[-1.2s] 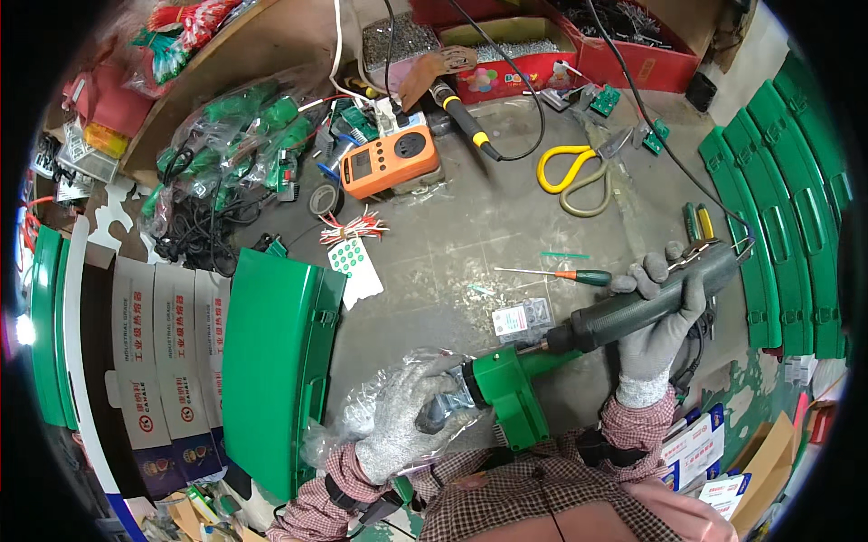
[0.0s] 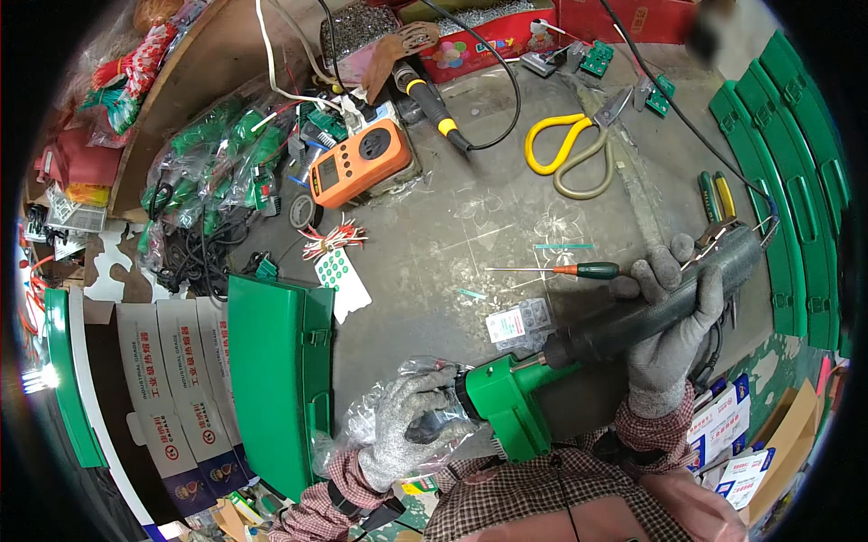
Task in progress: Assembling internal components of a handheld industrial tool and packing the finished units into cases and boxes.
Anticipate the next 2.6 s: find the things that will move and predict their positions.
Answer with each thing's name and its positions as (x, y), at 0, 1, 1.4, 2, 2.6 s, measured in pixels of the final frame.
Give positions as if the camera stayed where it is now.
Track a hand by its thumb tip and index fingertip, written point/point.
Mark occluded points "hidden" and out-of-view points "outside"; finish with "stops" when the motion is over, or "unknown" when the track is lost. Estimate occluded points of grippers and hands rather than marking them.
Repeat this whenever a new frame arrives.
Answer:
black electric screwdriver: (651, 310) (660, 348) (661, 346) (663, 348) (802, 275)
green handheld welding tool with plastic-wrapped head: (502, 397) (504, 398) (502, 397) (501, 397) (511, 381)
left hand: (467, 431)/(450, 398) (470, 430)/(451, 394) (467, 430)/(447, 395) (464, 429)/(445, 396) (570, 268)/(574, 247)
right hand: (719, 268)/(682, 253) (737, 320)/(708, 303) (736, 310)/(701, 306) (731, 318)/(704, 315) (824, 255)/(791, 213)

